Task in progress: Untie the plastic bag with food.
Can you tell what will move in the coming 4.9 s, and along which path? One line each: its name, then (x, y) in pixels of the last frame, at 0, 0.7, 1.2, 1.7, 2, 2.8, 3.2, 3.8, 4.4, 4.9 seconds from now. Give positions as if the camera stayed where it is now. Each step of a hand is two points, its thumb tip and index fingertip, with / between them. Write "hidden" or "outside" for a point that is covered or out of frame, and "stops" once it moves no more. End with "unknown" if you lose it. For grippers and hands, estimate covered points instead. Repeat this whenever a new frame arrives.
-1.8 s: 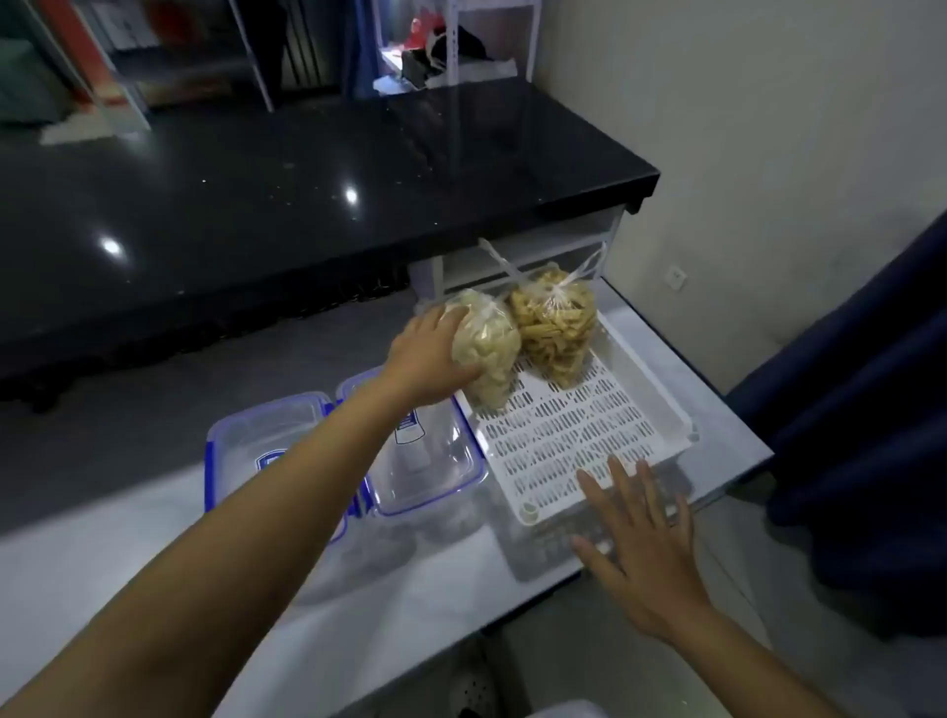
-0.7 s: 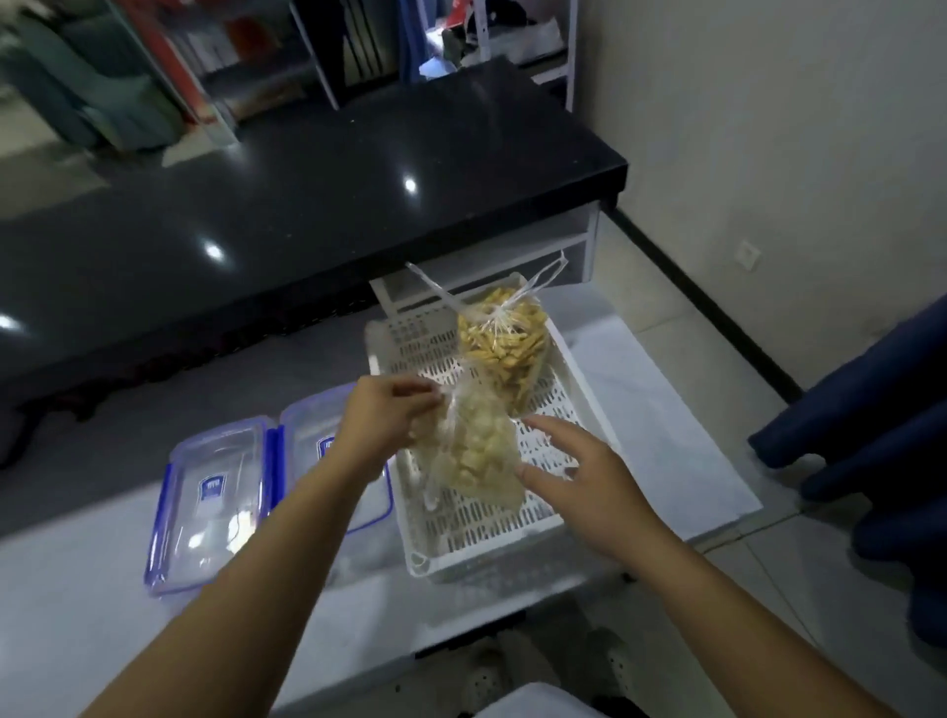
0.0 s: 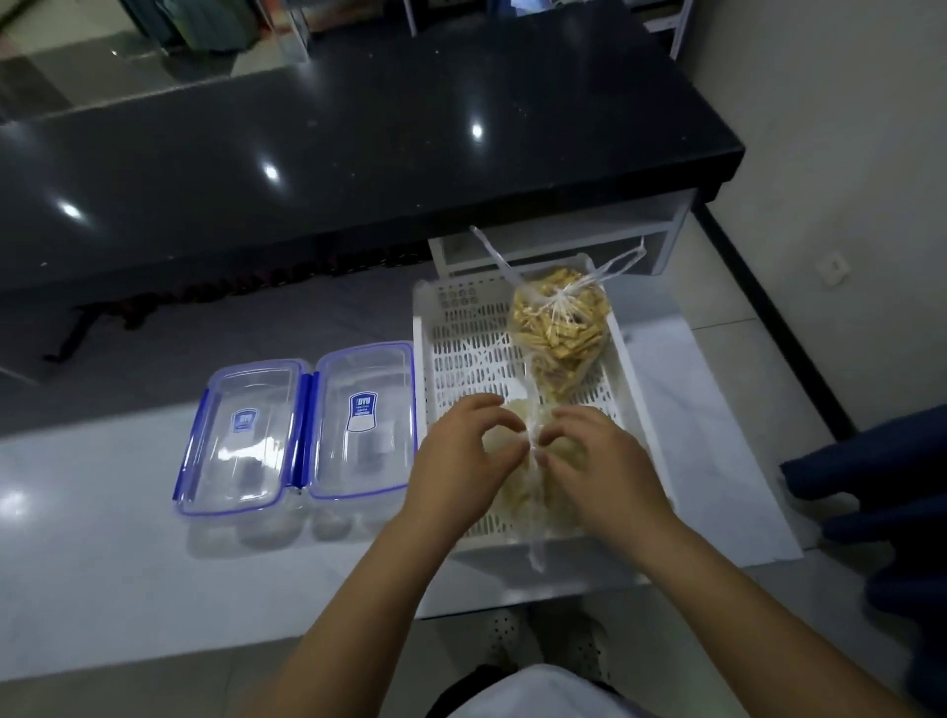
plastic bag of pale food cubes: (528, 477) (536, 468) (545, 477) (540, 473) (539, 471) (536, 458) (528, 454) (548, 472) (557, 457) (557, 457)
left hand: (527, 439)/(523, 430) (488, 437)/(487, 437) (546, 434)/(557, 420) (474, 420)/(490, 413) (491, 420)/(495, 424) (436, 318)/(452, 285) (298, 291)/(396, 249) (348, 386)/(436, 343) (443, 330)/(455, 307) (510, 313)/(518, 281)
right hand: (540, 451)/(534, 447) (595, 454)/(590, 456) (546, 432)/(546, 424) (580, 441)/(591, 462) (560, 436)/(579, 454) (682, 331)/(650, 343) (836, 215)/(702, 203) (813, 294)/(686, 316) (642, 293)/(643, 296) (585, 328)/(593, 293)

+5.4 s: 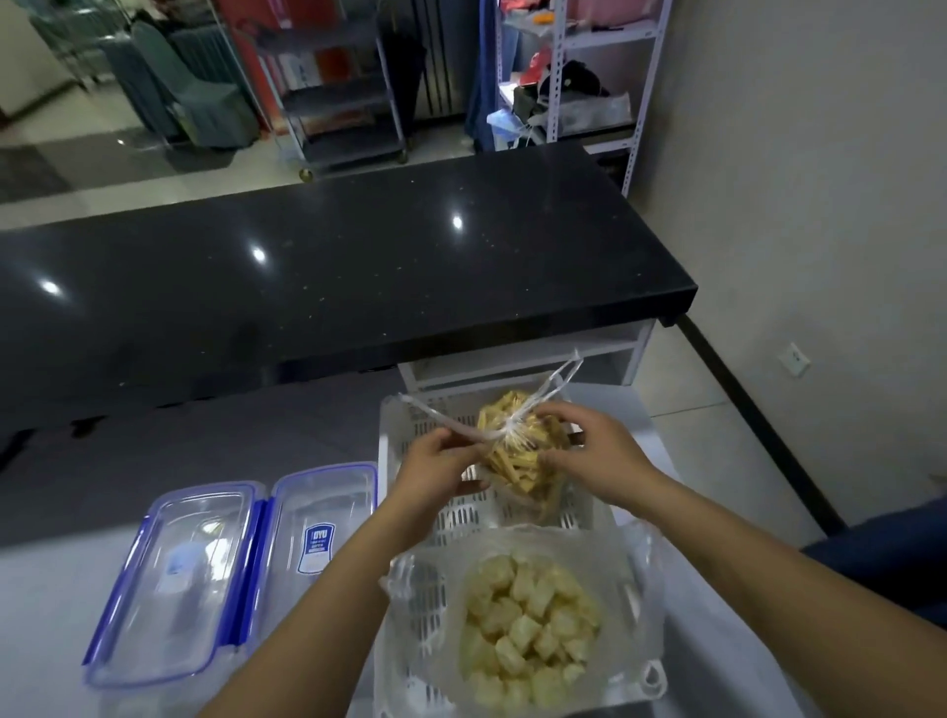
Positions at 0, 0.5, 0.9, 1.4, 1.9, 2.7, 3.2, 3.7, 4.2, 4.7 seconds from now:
plastic bag of yellow food strips: (522, 447) (517, 450) (499, 466) (504, 473) (500, 473) (499, 463) (492, 453) (490, 456) (493, 453) (493, 422)
left hand: (484, 447)/(486, 442) (485, 450)/(482, 451) (452, 502)/(461, 487) (489, 445)/(487, 424) (486, 450)/(483, 440) (446, 451)/(442, 446) (478, 439)/(476, 419) (406, 427)/(424, 437) (397, 406)/(395, 354) (381, 328)/(366, 300)
right hand: (537, 452)/(529, 410) (541, 431)/(536, 423) (501, 427)/(495, 421) (512, 441)/(500, 419) (503, 447)/(505, 451) (550, 429)/(545, 420) (494, 449)/(500, 440) (567, 380)/(591, 405) (572, 327)/(546, 322) (612, 248)/(556, 284)

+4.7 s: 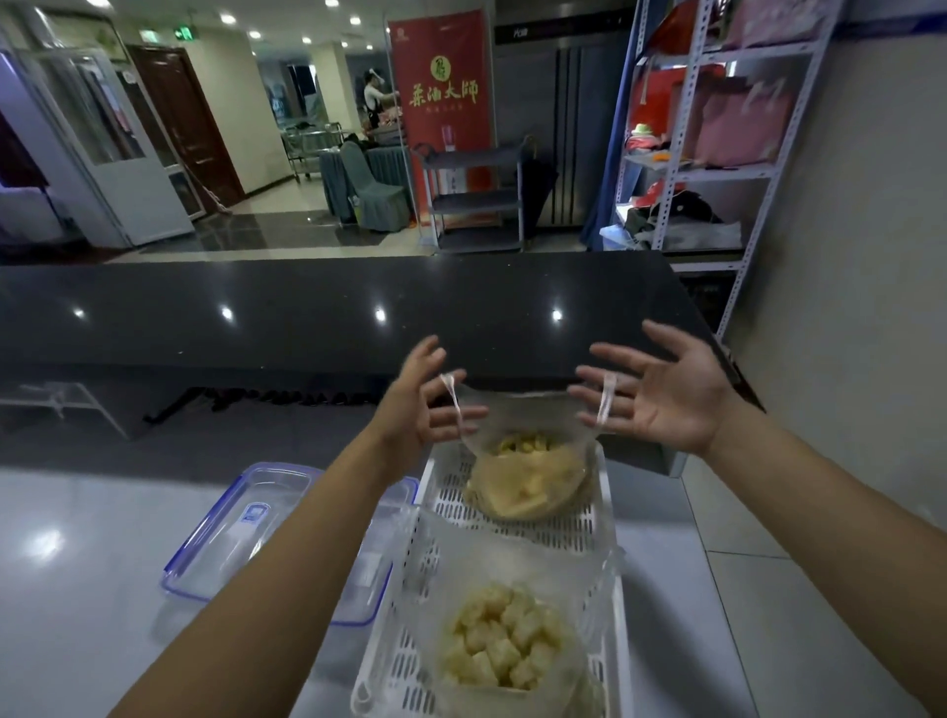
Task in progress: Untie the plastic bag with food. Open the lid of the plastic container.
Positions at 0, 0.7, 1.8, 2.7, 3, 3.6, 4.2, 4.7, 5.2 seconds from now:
plastic bag of yellow food strips: (527, 469) (528, 480) (546, 490) stops
clear container with blue latches: (237, 545) (237, 545) (237, 545) (149, 563) (137, 569) (157, 561) (119, 560) (114, 536) (114, 536)
clear lid with blue rim: (246, 526) (246, 526) (246, 526) (157, 549) (144, 553) (162, 546) (130, 539) (138, 530) outside
left hand: (443, 349)/(440, 331) (450, 357)/(460, 351) (219, 551)/(219, 513) (116, 562)/(135, 517) (84, 563)/(105, 538) (88, 557)/(109, 535) (71, 534)/(83, 516) (63, 563)/(82, 509) outside
right hand: (640, 323)/(593, 348) (626, 352)/(591, 368) (251, 591)/(288, 535) (180, 553)/(209, 516) (173, 561)/(199, 530) (204, 553)/(216, 526) (176, 507)/(183, 511) (168, 503)/(187, 501) outside/(16, 491)

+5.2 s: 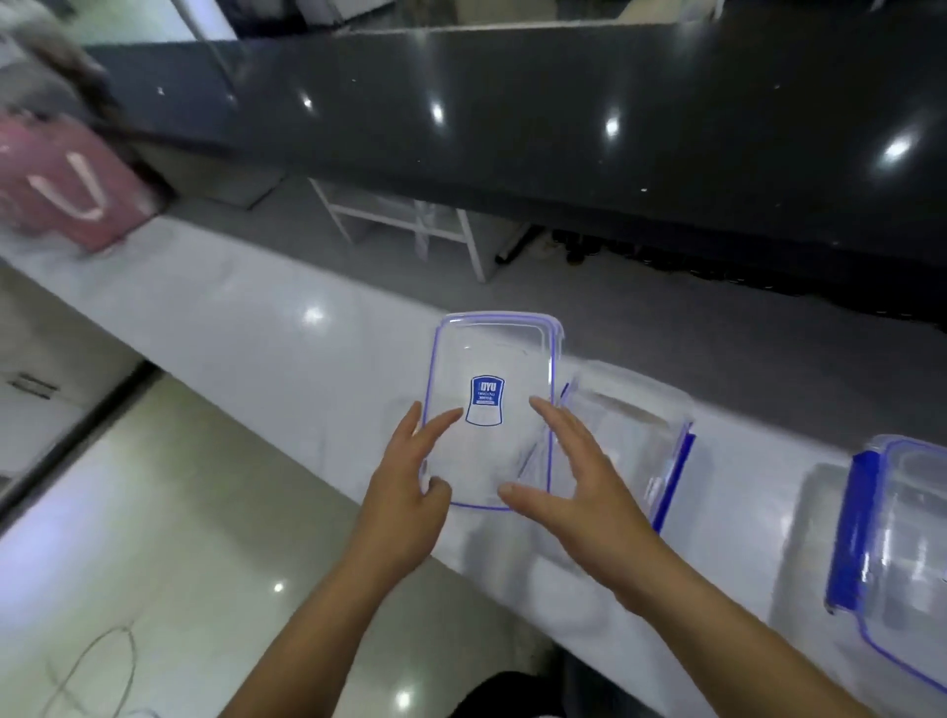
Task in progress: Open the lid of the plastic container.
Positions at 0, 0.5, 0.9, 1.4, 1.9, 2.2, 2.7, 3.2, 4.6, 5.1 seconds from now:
clear container with blue latches: (906, 563) (906, 563) (906, 563) (906, 563) (906, 563) (945, 587) (729, 542) (727, 541) (731, 555) (731, 556)
clear lid with blue rim: (490, 410) (339, 362) (338, 372) stops
clear lid with blue rim: (916, 548) (916, 548) (916, 548) (916, 548) (916, 548) outside (744, 532) (740, 529) (744, 543) (762, 558)
left hand: (429, 480)/(465, 407) (311, 413)/(317, 358) (316, 411)/(324, 368) (434, 416)/(457, 354) (671, 587)/(709, 527) (617, 500)/(638, 465) (678, 512)/(681, 472) (656, 502)/(662, 468) (688, 501)/(690, 483) (702, 512)/(697, 475)
right hand: (492, 481)/(531, 389) (330, 429)/(347, 349) (333, 424)/(349, 378) (426, 438)/(463, 390) (874, 663)/outside (828, 580)/(905, 527) (765, 562)/(802, 504) (836, 579)/(842, 537) (893, 568)/(916, 524) (822, 579)/(867, 541)

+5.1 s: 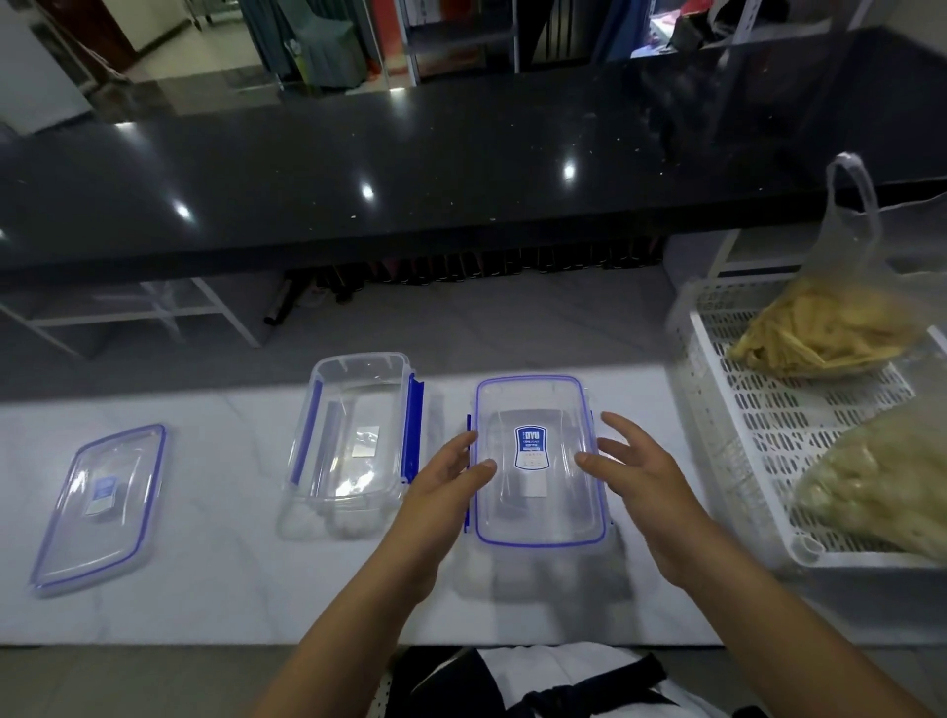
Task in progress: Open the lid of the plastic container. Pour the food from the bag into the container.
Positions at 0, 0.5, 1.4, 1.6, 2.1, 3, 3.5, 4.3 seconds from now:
clear lid with blue rim: (534, 459) (480, 414) (64, 475) (62, 486) (94, 497) (99, 489) stops
left hand: (486, 448)/(477, 423) (431, 436)/(426, 396) (18, 515)/(6, 479) (45, 532)/(29, 487) (75, 540)/(66, 493) (147, 460)/(187, 406) (508, 532)/(529, 434) outside
right hand: (576, 453)/(590, 412) (515, 424)/(528, 370) (59, 556)/(61, 453) (50, 569)/(50, 470) (95, 561)/(103, 485) (188, 473)/(232, 411) (625, 604)/(700, 532) outside

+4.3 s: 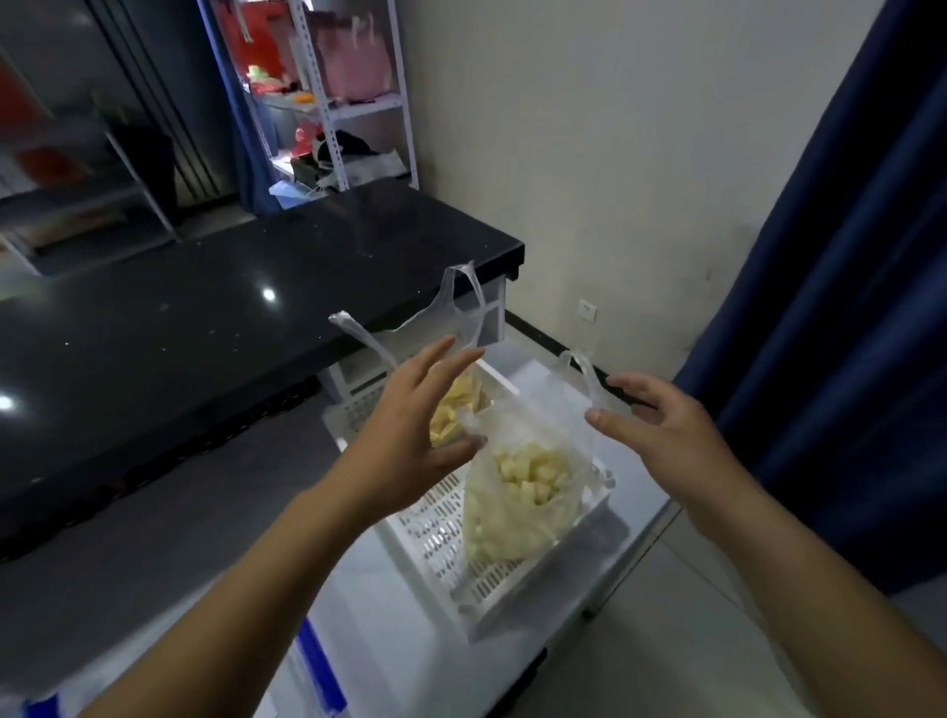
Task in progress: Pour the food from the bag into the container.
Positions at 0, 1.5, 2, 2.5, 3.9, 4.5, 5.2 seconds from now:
plastic bag of pale food cubes: (521, 489) (539, 397) (477, 566) outside (220, 715) outside outside
clear container with blue latches: (303, 674) (303, 674) (303, 674) (303, 674) outside outside outside
left hand: (485, 440)/(484, 344) (537, 204)/(561, 176) (343, 500)/(377, 452) unknown
right hand: (583, 409)/(596, 381) (623, 439)/(570, 424) (578, 595)/(477, 548) outside outside/(182, 666) (331, 640)/(339, 625) (196, 621)/(197, 618)

